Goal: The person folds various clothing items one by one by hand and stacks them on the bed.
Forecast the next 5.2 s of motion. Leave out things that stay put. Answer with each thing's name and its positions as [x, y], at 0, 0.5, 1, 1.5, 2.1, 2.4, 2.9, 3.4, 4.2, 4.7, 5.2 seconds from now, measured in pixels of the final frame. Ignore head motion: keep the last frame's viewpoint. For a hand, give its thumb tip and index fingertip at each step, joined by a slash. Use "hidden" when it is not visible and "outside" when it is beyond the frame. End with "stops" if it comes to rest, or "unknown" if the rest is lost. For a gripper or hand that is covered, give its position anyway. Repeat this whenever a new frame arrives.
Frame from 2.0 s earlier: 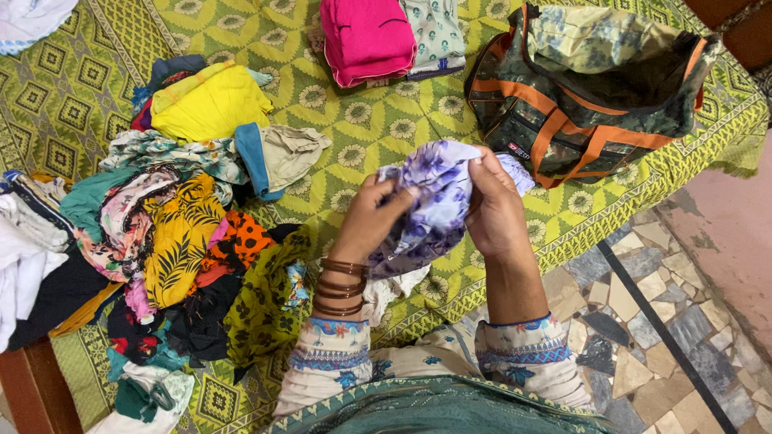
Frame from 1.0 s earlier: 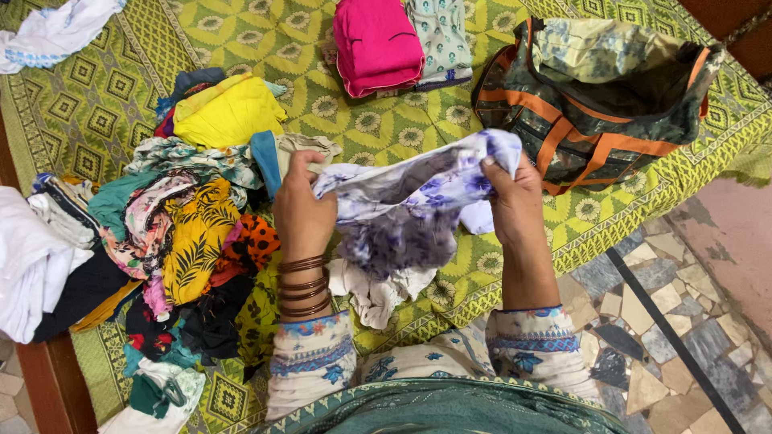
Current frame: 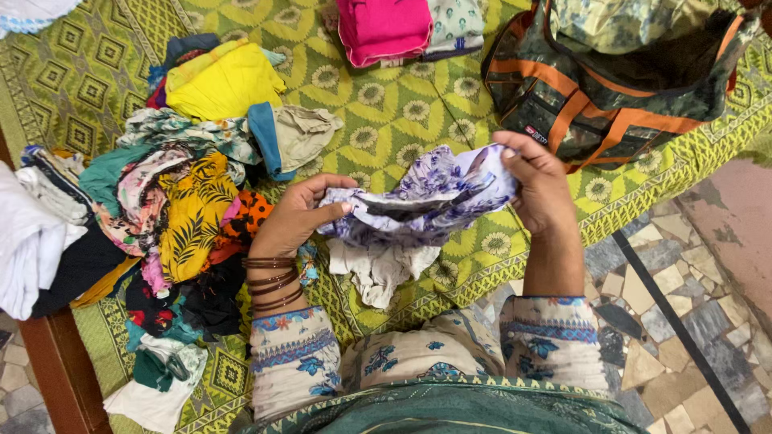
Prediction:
purple floral garment: [422, 200] [406, 195] [407, 201] [403, 201] [419, 189] [420, 187] [418, 190] [423, 216] [428, 235] [428, 241] [414, 221]
left hand: [352, 208]/[356, 184] [388, 246]/[391, 235] [362, 219]/[364, 214] [351, 224]/[358, 217] [381, 206]/[387, 193] [388, 202]/[387, 198] [399, 206]/[402, 201] [401, 192]/[400, 188] [411, 201]/[404, 194] [402, 194]/[403, 188] [390, 176]/[388, 172]
right hand: [507, 151]/[500, 138] [418, 227]/[413, 215] [405, 208]/[403, 193] [406, 213]/[406, 206] [387, 211]/[395, 206] [401, 213]/[399, 195] [396, 208]/[393, 207] [414, 189]/[407, 193] [414, 192]/[413, 195] [417, 195]/[414, 198] [404, 191]/[408, 178]

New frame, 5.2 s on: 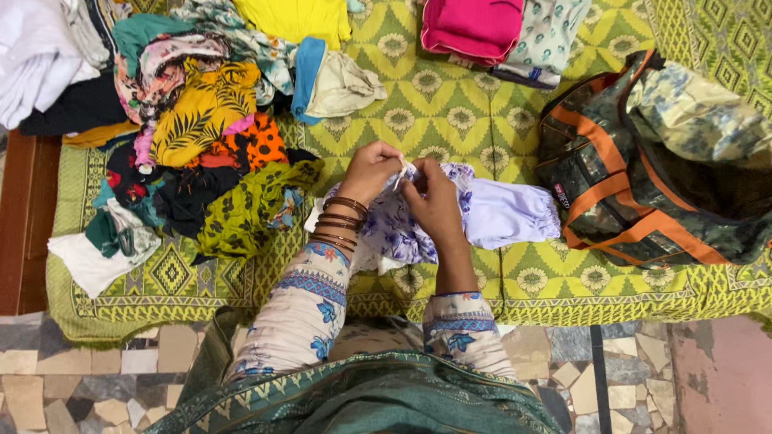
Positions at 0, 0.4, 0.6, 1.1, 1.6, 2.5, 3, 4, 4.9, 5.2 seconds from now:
purple floral garment: [398, 215] [397, 207] [398, 209] [405, 207] [406, 208] [406, 207] [408, 212] [409, 203] [375, 94] [373, 102]
off-white small garment: [367, 256] [367, 256] [367, 256] [367, 256] [367, 256] [367, 256] [367, 256] [367, 256] [356, 233] [402, 200]
left hand: [400, 163]/[400, 158] [398, 159]/[399, 159] [402, 158]/[403, 160] [415, 158]/[418, 154] [412, 162]/[419, 156] [418, 169]/[418, 160] [415, 159]/[410, 139] [407, 188]/[409, 152] [353, 93]/[352, 54] [352, 109]/[360, 80]
right hand: [402, 181]/[412, 171] [406, 170]/[407, 155] [414, 162]/[412, 155] [423, 161]/[417, 159] [418, 166]/[413, 165] [422, 171]/[422, 168] [423, 167]/[425, 167] [436, 171]/[436, 165] [357, 250]/[377, 203] [432, 199]/[452, 187]

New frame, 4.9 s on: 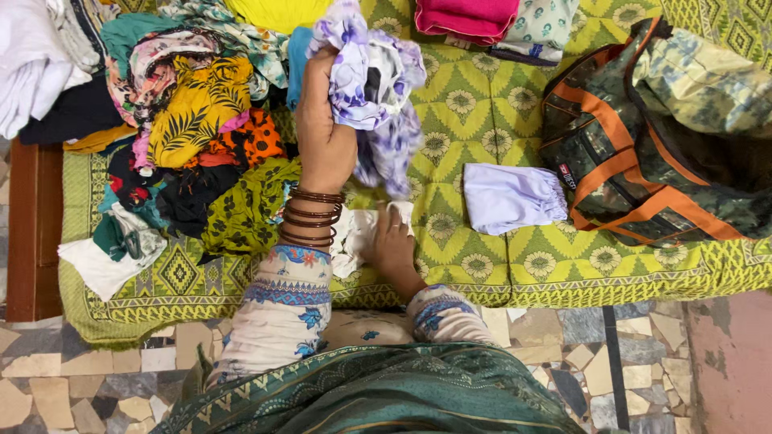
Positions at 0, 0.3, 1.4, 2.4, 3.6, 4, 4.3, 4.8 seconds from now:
purple floral garment: [374, 94] [373, 102] [447, 164] [424, 194] [431, 178] [438, 119] [509, 1] [419, 160]
off-white small garment: [362, 235] [407, 198] [542, 182] stops
left hand: [350, 94]/[347, 52] [351, 110]/[358, 79] [342, 163]/[340, 129] [320, 132]/[333, 105] [314, 92]/[317, 72] outside outside [337, 200]/[339, 204]
right hand: [363, 251]/[382, 202] [438, 194]/[459, 180] [629, 133]/[636, 120] [597, 141]/[601, 147] [637, 130]/[638, 142] [651, 42]/[638, 52] outside [507, 216]/[505, 219]

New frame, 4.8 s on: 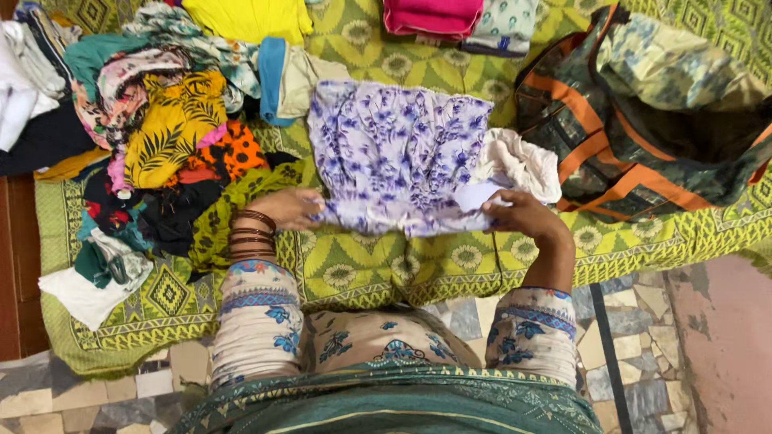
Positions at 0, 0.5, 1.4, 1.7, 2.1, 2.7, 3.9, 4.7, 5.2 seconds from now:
purple floral garment: [398, 157] [403, 146] [403, 128] [408, 96] [413, 143] [371, 120] [389, 160] [378, 163] [358, 158]
left hand: [321, 204]/[325, 207] [326, 150]/[321, 142] [342, 169]/[342, 167] [300, 76]/[308, 82] [304, 64]/[312, 73] [322, 161]/[321, 169] [392, 231]/[386, 205] [391, 224]/[387, 209] [377, 200]/[366, 188]
right hand: [488, 204]/[487, 207] [489, 133]/[492, 135] [461, 157]/[459, 157] [510, 79]/[511, 92] [533, 69]/[537, 85] [473, 164]/[485, 168] [445, 199]/[469, 181] [466, 167]/[472, 160] [392, 197]/[398, 172]

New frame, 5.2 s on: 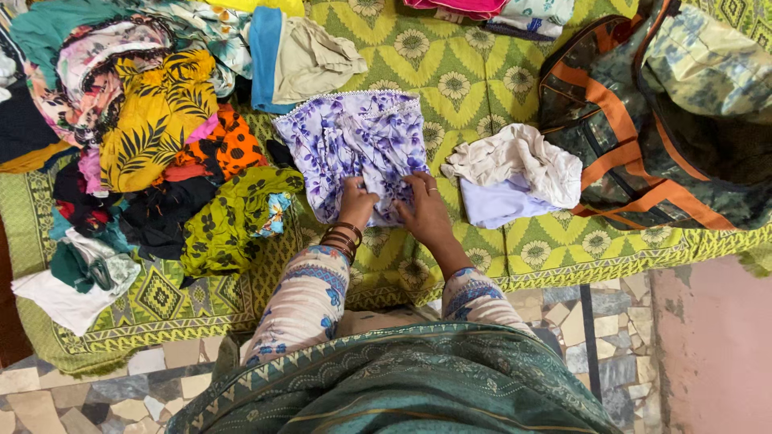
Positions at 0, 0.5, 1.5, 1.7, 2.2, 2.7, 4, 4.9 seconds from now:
purple floral garment: [359, 151] [352, 150] [362, 143] [367, 144] [371, 152] [377, 145] [379, 153] [375, 170]
off-white small garment: [519, 162] [519, 162] [519, 162] [519, 162] [519, 162] [519, 162] [525, 166] [456, 195]
left hand: [377, 196]/[365, 179] [392, 208]/[393, 192] [382, 199]/[387, 190] [385, 193]/[386, 187] [398, 207]/[400, 199] [350, 194]/[318, 202] [389, 208]/[374, 201] [435, 224]/[457, 226]
right hand: [397, 203]/[406, 176] [394, 138]/[395, 124] [414, 116]/[440, 99] [405, 133]/[443, 116] [431, 136]/[444, 123] [314, 143]/[319, 125] [482, 181]/[478, 170] [485, 216]/[451, 232]

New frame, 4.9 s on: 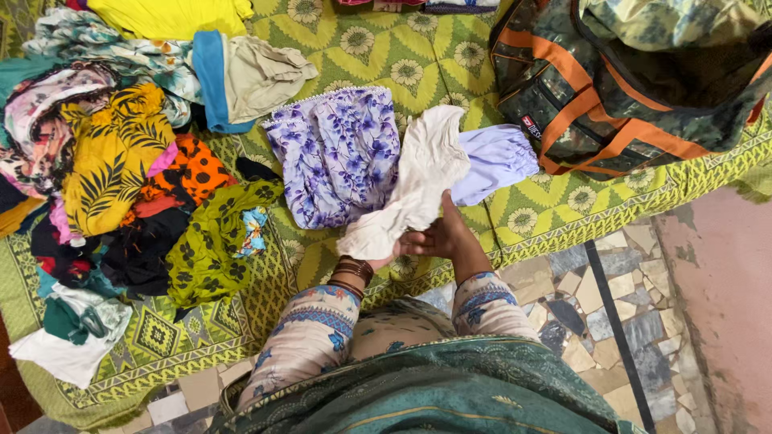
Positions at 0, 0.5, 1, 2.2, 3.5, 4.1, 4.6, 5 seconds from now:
off-white small garment: [417, 178] [424, 186] [411, 230] [283, 288] [369, 230] [419, 191] [420, 182] [375, 157]
left hand: [393, 209]/[414, 206] [370, 228]/[385, 230] [342, 214]/[378, 196] [186, 279]/[189, 241] [330, 262]/[327, 242] [319, 237]/[312, 224] [330, 237]/[321, 226] [283, 207]/[283, 192]
right hand: [446, 192]/[419, 215] [490, 121]/[454, 112] [470, 150]/[391, 159] [417, 212]/[403, 224] [365, 192]/[379, 188] [486, 133]/[491, 129] [464, 104]/[474, 101] [455, 108]/[453, 86]

